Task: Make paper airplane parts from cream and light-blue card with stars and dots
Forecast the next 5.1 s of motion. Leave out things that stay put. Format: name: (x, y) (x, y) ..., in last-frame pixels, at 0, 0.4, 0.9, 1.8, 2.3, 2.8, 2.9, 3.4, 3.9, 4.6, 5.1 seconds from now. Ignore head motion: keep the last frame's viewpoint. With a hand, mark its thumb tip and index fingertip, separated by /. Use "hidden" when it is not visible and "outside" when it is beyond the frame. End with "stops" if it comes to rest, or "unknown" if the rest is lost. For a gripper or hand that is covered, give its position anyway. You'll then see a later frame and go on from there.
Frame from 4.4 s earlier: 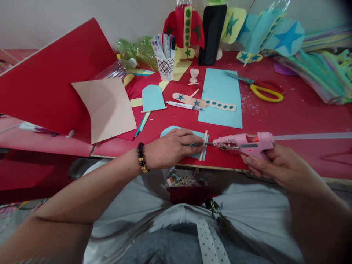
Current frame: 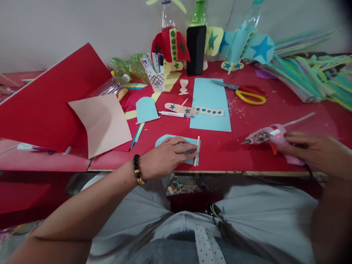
left hand: (180, 159)/(198, 155) (181, 161)/(198, 155) (185, 162)/(198, 156) (184, 163)/(198, 156) (184, 162)/(199, 156) (187, 160)/(200, 156) (188, 160)/(200, 156) (190, 156)/(201, 155) (190, 156)/(201, 154) (186, 156)/(200, 156) (187, 156)/(199, 156)

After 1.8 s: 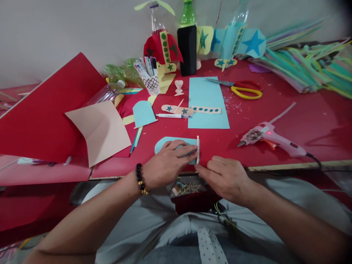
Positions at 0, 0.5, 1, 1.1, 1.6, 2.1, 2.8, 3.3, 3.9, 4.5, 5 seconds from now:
left hand: (185, 164)/(198, 156) (185, 163)/(200, 156) (187, 161)/(200, 155) (188, 161)/(201, 155) (190, 157)/(201, 155) stops
right hand: (206, 173)/(196, 168) (204, 174)/(197, 166) (204, 174)/(196, 166) (205, 175)/(197, 167) (212, 166)/(203, 158) (212, 151)/(201, 142) (204, 144)/(197, 137) stops

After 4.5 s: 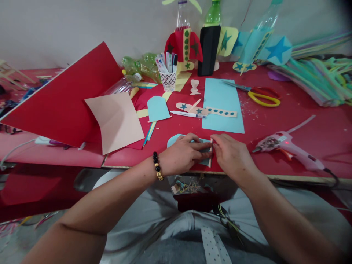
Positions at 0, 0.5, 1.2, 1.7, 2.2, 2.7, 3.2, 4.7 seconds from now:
light-blue card wing with stick: (190, 148) (189, 148) (190, 149) (190, 148) (189, 149) (189, 148) (189, 148) (207, 159)
left hand: (201, 157)/(211, 158) (201, 157)/(211, 158) (200, 157)/(210, 159) (200, 157)/(210, 159) (199, 157)/(210, 159) (200, 157)/(211, 159) (200, 160)/(213, 157) (199, 157)/(202, 151)
right hand: (216, 144)/(210, 139) (216, 143)/(210, 138) (217, 143)/(211, 139) (218, 145)/(210, 136) (218, 147)/(210, 138) (217, 148)/(210, 138) (218, 148)/(209, 140) (222, 170)/(220, 148)

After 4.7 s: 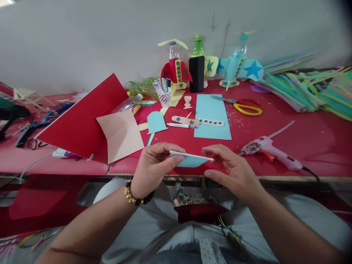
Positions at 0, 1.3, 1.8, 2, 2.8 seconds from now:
light-blue card wing with stick: (191, 161) (197, 194) stops
left hand: (184, 159)/(185, 154) (205, 175)/(203, 173) (204, 172)/(202, 172) (204, 173)/(203, 173) (201, 175)/(203, 169)
right hand: (206, 171)/(204, 152) (210, 175)/(208, 180) (209, 175)/(207, 179) (208, 175)/(207, 178) (203, 175)/(198, 174)

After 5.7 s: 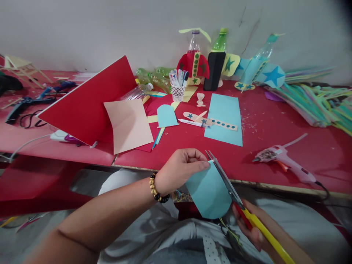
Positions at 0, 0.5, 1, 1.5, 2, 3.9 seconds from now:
light-blue card wing with stick: (208, 191) (208, 188) (211, 192) (214, 189) (198, 143) (198, 143)
light-blue card wing with stick: (167, 116) (167, 116) (167, 116) (167, 116) (165, 111) (212, 193)
scissors with red and yellow handles: hidden hidden hidden (254, 197) (251, 195) (243, 203)
left hand: (213, 163)/(208, 165) (213, 164)/(208, 165) (213, 165)/(208, 166) (210, 164)/(207, 162) (186, 129)/(186, 122) (204, 162)/(200, 166)

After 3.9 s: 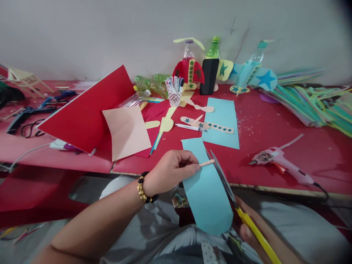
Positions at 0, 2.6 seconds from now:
right hand: (239, 221)/(223, 195) (242, 218)/(229, 215)

